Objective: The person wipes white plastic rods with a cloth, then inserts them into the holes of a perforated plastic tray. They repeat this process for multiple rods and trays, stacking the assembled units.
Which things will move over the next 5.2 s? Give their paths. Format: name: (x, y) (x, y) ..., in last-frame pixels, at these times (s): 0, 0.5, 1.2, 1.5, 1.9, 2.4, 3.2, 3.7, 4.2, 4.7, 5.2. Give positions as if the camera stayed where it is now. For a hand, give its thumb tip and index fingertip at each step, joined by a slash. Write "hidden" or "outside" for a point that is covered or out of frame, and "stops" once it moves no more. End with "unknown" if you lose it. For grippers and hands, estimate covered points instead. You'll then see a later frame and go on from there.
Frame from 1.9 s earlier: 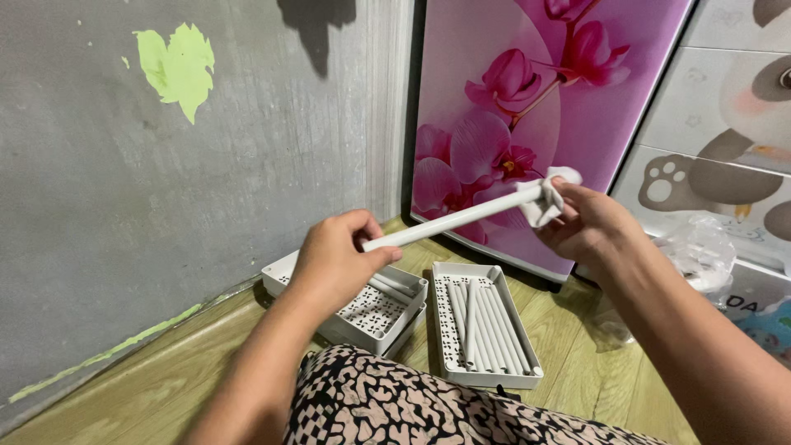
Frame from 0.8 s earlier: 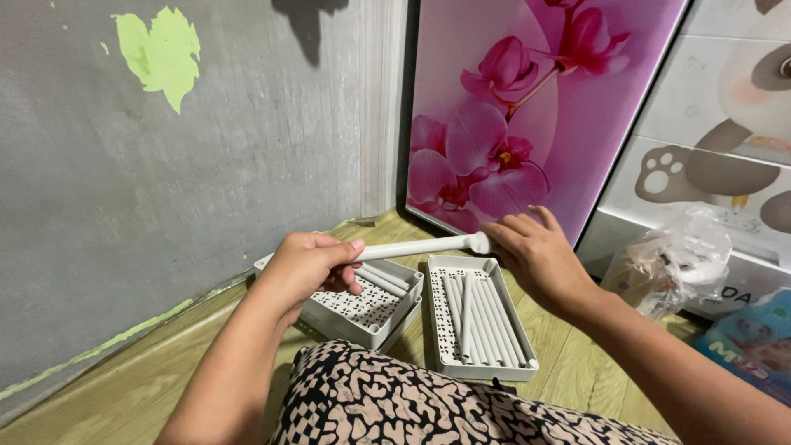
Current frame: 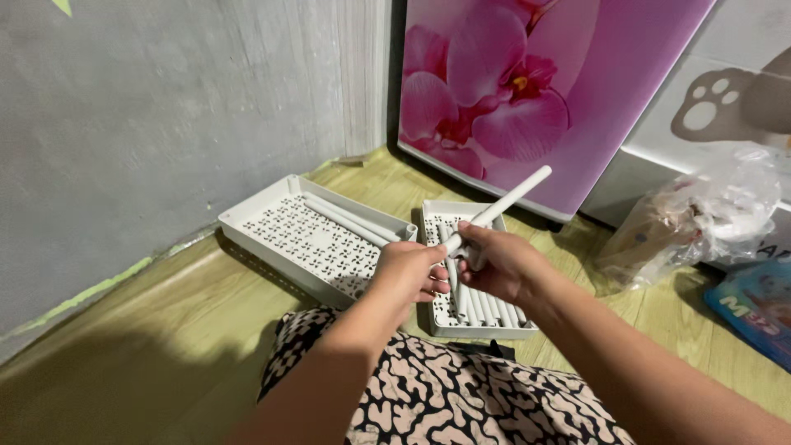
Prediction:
white cloth: (473, 253) (510, 262) (485, 283) (478, 273) (482, 284) (483, 247) (417, 155) (431, 172) (526, 158) (457, 166) (517, 140)
white plastic rod: (494, 210) (509, 271) hidden hidden hidden hidden hidden hidden hidden hidden hidden
white plastic rod: (347, 224) (347, 224) (355, 227) (329, 235) (332, 225) (382, 144) (529, 185) hidden (554, 201) (556, 248) (547, 147)
left hand: (443, 250)/(444, 260) (387, 260)/(396, 247) (379, 270)/(387, 258) (356, 275)/(353, 271) (362, 246)/(353, 242) (376, 213)/(376, 192) (389, 174)/(391, 166) (426, 163)/(432, 161) (324, 109)/(340, 121) (336, 143)/(351, 144) (315, 96)/(335, 98)
right hand: (463, 224)/(462, 240) (500, 272)/(507, 288) (478, 285)/(484, 297) (471, 276)/(471, 290) (497, 270)/(478, 279) (508, 233)/(488, 240) (451, 167)/(436, 137) (462, 188)/(448, 154) (546, 165)/(532, 141) (479, 176)/(465, 140) (528, 151)/(524, 125)

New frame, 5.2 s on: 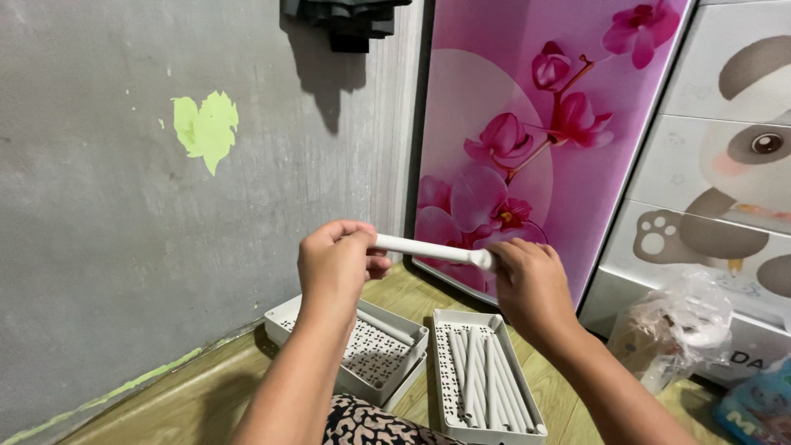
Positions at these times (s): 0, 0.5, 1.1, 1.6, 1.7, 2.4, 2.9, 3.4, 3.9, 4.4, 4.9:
white cloth: (484, 260) (460, 250) (532, 211) (473, 255) (502, 256) (517, 259) (459, 265) (520, 273) (492, 265) (471, 267) (482, 298)
white plastic rod: (450, 253) (464, 247) (443, 221) (478, 254) (467, 252) (462, 250) (495, 269) (459, 259) (449, 250) (405, 232) (395, 227)
left hand: (365, 233)/(375, 234) (375, 222)/(387, 227) (350, 215)/(362, 220) (391, 238)/(404, 239) (381, 238)/(395, 236) (374, 231)/(388, 231) (413, 248)/(425, 242) (381, 237)/(395, 233) (374, 225)/(387, 219) (463, 249)/(448, 250) (420, 239)/(423, 239)
right hand: (492, 267)/(488, 251) (478, 252)/(464, 239) (542, 223)/(540, 205) (488, 260)/(476, 239) (517, 259)/(503, 243) (524, 258)/(515, 244) (481, 269)/(471, 251) (530, 276)/(525, 263) (506, 272)/(499, 255) (486, 281)/(481, 258) (489, 295)/(476, 285)

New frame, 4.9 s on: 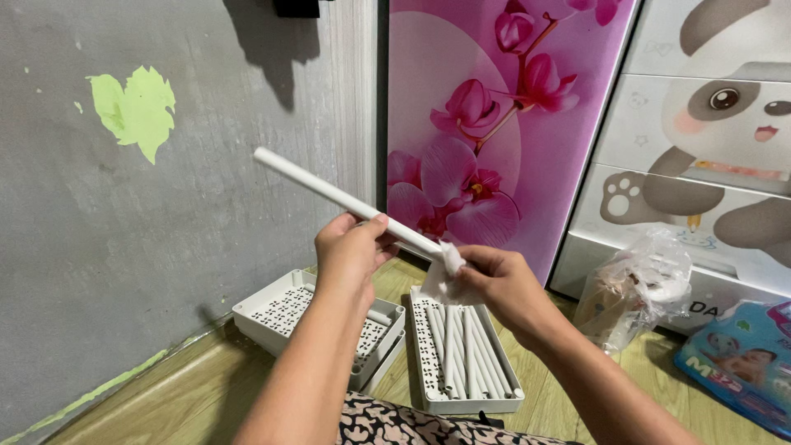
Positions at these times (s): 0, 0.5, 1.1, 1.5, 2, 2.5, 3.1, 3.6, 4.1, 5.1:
white cloth: (447, 274) (447, 257) (427, 250) (445, 217) (441, 237) (436, 239) (451, 226) (425, 251) (471, 241) (484, 224)
white plastic rod: (353, 206) (409, 231) (416, 244) (418, 256) (407, 257) (401, 261) (395, 291) (377, 296) (391, 302) (393, 298)
left hand: (380, 218)/(385, 218) (411, 229)/(406, 212) (415, 233)/(423, 226) (413, 257)/(423, 247) (390, 271)/(401, 262) (385, 278)/(396, 263) (393, 278)/(407, 278) (384, 291)/(391, 294) (391, 309)/(399, 303) (389, 294)/(401, 305)
right hand: (455, 270)/(442, 261) (454, 246)/(463, 240) (427, 244)/(426, 232) (452, 216)/(443, 211) (455, 238)/(438, 217) (448, 239)/(439, 222) (460, 235)/(456, 211) (439, 255)/(426, 233) (476, 240)/(466, 242) (489, 222)/(479, 223)

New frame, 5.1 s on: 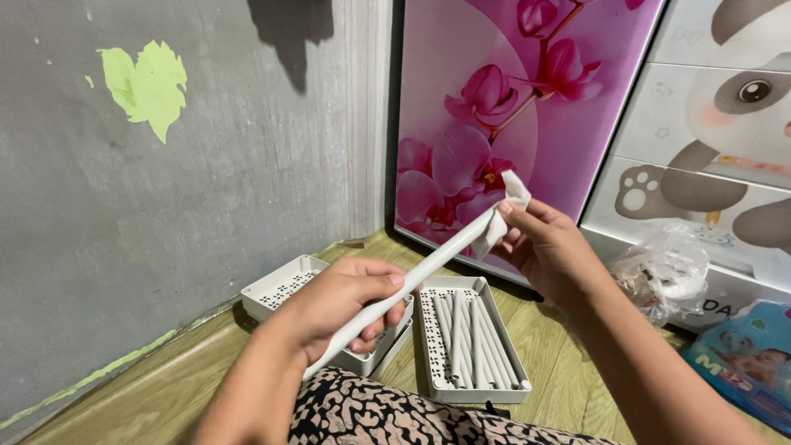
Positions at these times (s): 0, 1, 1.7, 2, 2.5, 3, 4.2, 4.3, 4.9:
white cloth: (504, 210) (513, 208) (436, 221) (441, 227) (428, 216) (363, 260) (318, 238) (337, 226) (431, 191)
white plastic rod: (408, 283) (407, 239) (418, 234) (420, 247) (420, 218) (371, 251) (340, 218) (342, 229) (324, 238)
left hand: (404, 279)/(417, 291) (388, 272)/(376, 260) (409, 249)/(415, 264) (414, 260)/(415, 276) (341, 217)/(362, 242) (303, 210)/(328, 247) (323, 247)/(317, 257) (320, 255)/(313, 257) (292, 256)/(300, 259)
right hand: (510, 208)/(499, 209) (528, 199)/(515, 207) (438, 211)/(430, 224) (444, 209)/(434, 220) (442, 188)/(436, 200) (346, 264)/(340, 277) (341, 235)/(322, 227) (353, 231)/(338, 216) (439, 193)/(425, 165)

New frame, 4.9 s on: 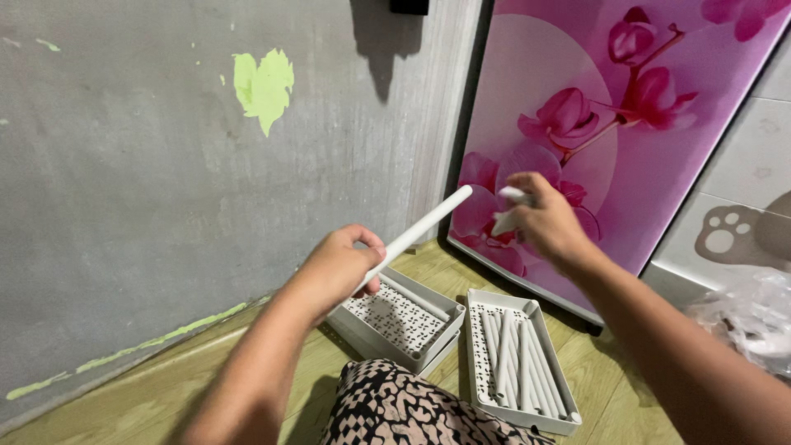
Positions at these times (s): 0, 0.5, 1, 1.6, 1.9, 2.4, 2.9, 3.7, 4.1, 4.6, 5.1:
white cloth: (509, 209) (428, 236) (463, 248) (486, 243) (457, 259) (460, 273) (459, 329) (495, 344) (525, 375) (531, 374) (528, 365)
white plastic rod: (407, 240) (420, 249) (403, 285) (420, 290) (433, 296) (452, 287) (461, 293) (478, 301) (519, 346) (513, 358) (513, 347)
left hand: (378, 252)/(382, 256) (397, 254)/(405, 258) (395, 278)/(399, 285) (409, 293)/(408, 304) (428, 306)/(427, 307) (412, 279)/(421, 303) (431, 292)/(437, 315) (479, 310)/(479, 334) (437, 340)/(438, 337) (439, 342)/(451, 329) (427, 349)/(421, 340)
right hand: (518, 212)/(505, 184) (443, 244)/(425, 230) (467, 245)/(453, 234) (493, 257)/(489, 240) (463, 269)/(457, 274) (457, 277)/(452, 281) (447, 335)/(448, 341) (485, 342)/(484, 350) (521, 366)/(521, 374) (527, 370)/(529, 377) (525, 358)/(522, 363)

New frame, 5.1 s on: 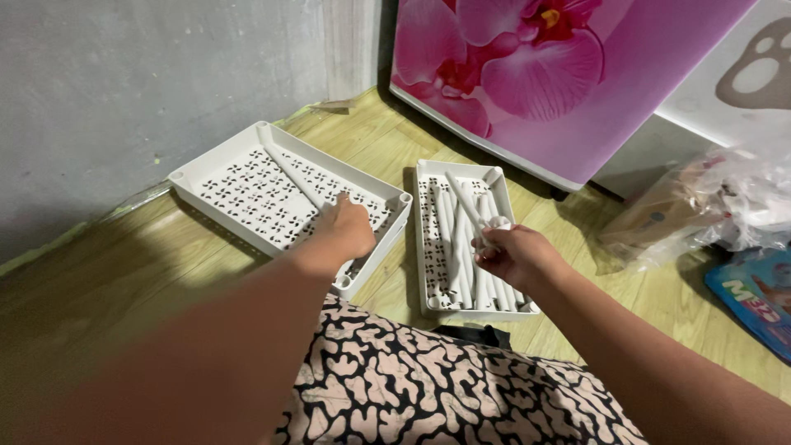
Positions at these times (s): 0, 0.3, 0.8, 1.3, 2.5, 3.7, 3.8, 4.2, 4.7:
white cloth: (492, 236) (482, 240) (493, 227) (497, 124) (530, 206) (613, 125) (656, 122) (770, 99) (534, 114)
white plastic rod: (476, 221) (466, 228) (482, 240) stops
white plastic rod: (300, 185) (286, 180) (307, 181) (499, 126) hidden hidden hidden hidden hidden
left hand: (362, 232)/(355, 218) (333, 226)/(327, 214) (361, 207)/(355, 200) (396, 132)/(409, 142) outside outside outside outside outside
right hand: (489, 229)/(485, 234) (479, 240)/(477, 245) (507, 222)/(508, 221) (520, 123)/(524, 124) (592, 149)/(661, 25) (662, 95)/outside (704, 98)/(694, 20) outside (589, 93)/(574, 20)

